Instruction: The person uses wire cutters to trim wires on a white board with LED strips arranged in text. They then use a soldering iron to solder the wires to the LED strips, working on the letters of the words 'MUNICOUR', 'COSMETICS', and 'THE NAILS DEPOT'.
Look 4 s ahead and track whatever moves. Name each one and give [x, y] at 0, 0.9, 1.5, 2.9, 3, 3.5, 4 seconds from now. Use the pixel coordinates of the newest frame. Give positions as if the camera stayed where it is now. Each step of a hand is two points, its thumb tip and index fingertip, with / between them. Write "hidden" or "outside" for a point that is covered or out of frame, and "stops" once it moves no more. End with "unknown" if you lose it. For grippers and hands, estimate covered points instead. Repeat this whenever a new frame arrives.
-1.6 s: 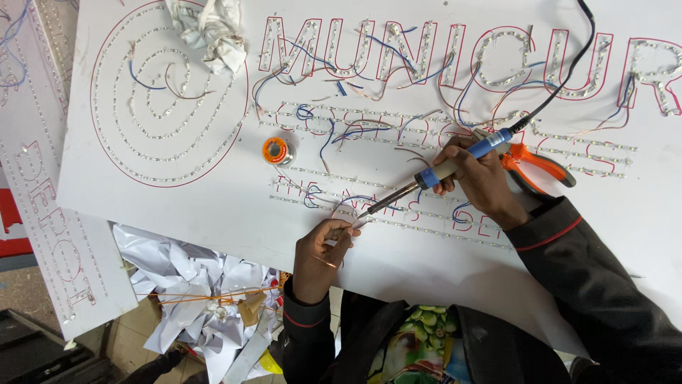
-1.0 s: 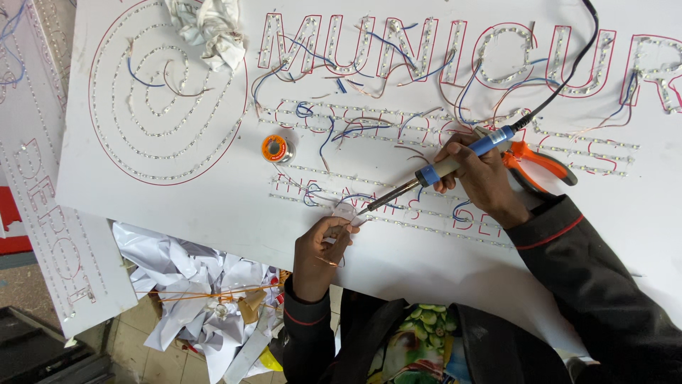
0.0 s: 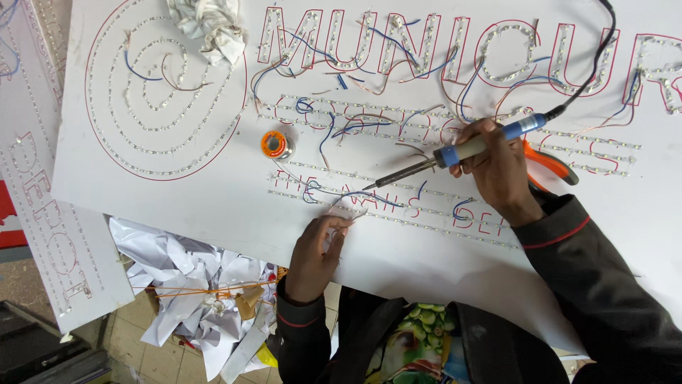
blue and grey soldering iron: [458, 153] [502, 145] [496, 156] [483, 159] [484, 159] [483, 159] [487, 155]
short blue wire: [365, 194] [365, 194] [389, 199] stops
left hand: [340, 228]/[348, 222] [322, 167]/[325, 164] [386, 198]/[388, 198] stops
right hand: [487, 120]/[458, 140] [521, 114]/[497, 136] [506, 125]/[489, 149] [489, 135]/[473, 154] [489, 135]/[473, 154] [489, 135]/[473, 155] [499, 126]/[478, 148]

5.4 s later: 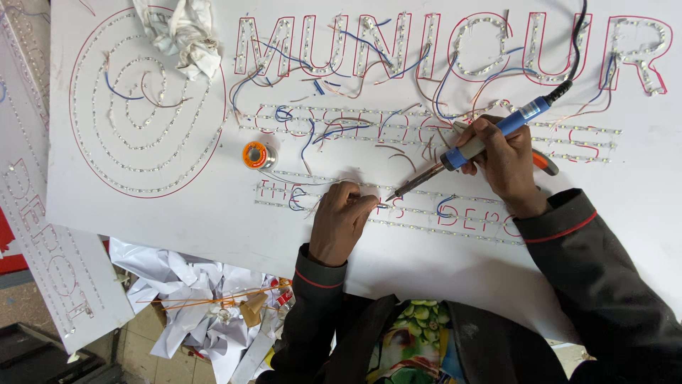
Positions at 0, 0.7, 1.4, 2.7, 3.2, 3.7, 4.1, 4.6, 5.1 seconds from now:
blue and grey soldering iron: [467, 153] [466, 152] [476, 134] [454, 144] [457, 142] [452, 145] [445, 148] [446, 135] [413, 113]
short blue wire: [377, 204] [367, 200] stops
left hand: [373, 201]/[374, 206] [360, 206]/[359, 196] [319, 201]/[316, 191] unknown
right hand: [476, 122]/[460, 146] [479, 120]/[457, 146] [496, 109]/[469, 128] [484, 126]/[451, 131] [490, 132]/[456, 132] [484, 137]/[454, 138] [474, 144]/[447, 139] [478, 129]/[451, 123] [441, 100]/[414, 103]

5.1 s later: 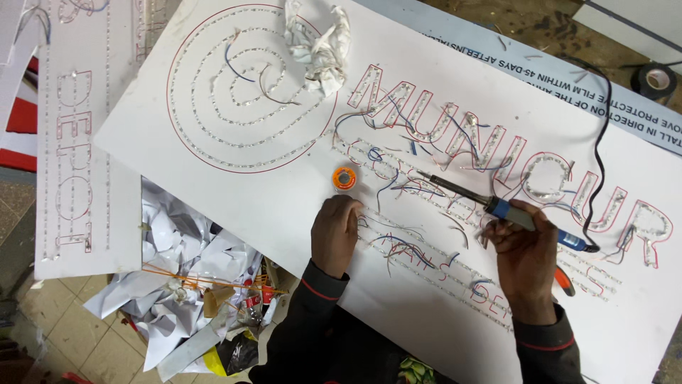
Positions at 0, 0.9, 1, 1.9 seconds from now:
blue and grey soldering iron: [509, 212] [381, 129] [375, 131] [352, 126]
orange solder spool: [344, 178] [267, 143] [256, 138] [239, 132]
left hand: [350, 211]/[359, 209] [269, 150]/[263, 126] [260, 140]/[250, 122] [249, 140]/[238, 110]
right hand: [537, 214]/[514, 206] [400, 126]/[384, 123] [393, 129]/[379, 124] [369, 131]/[357, 119]

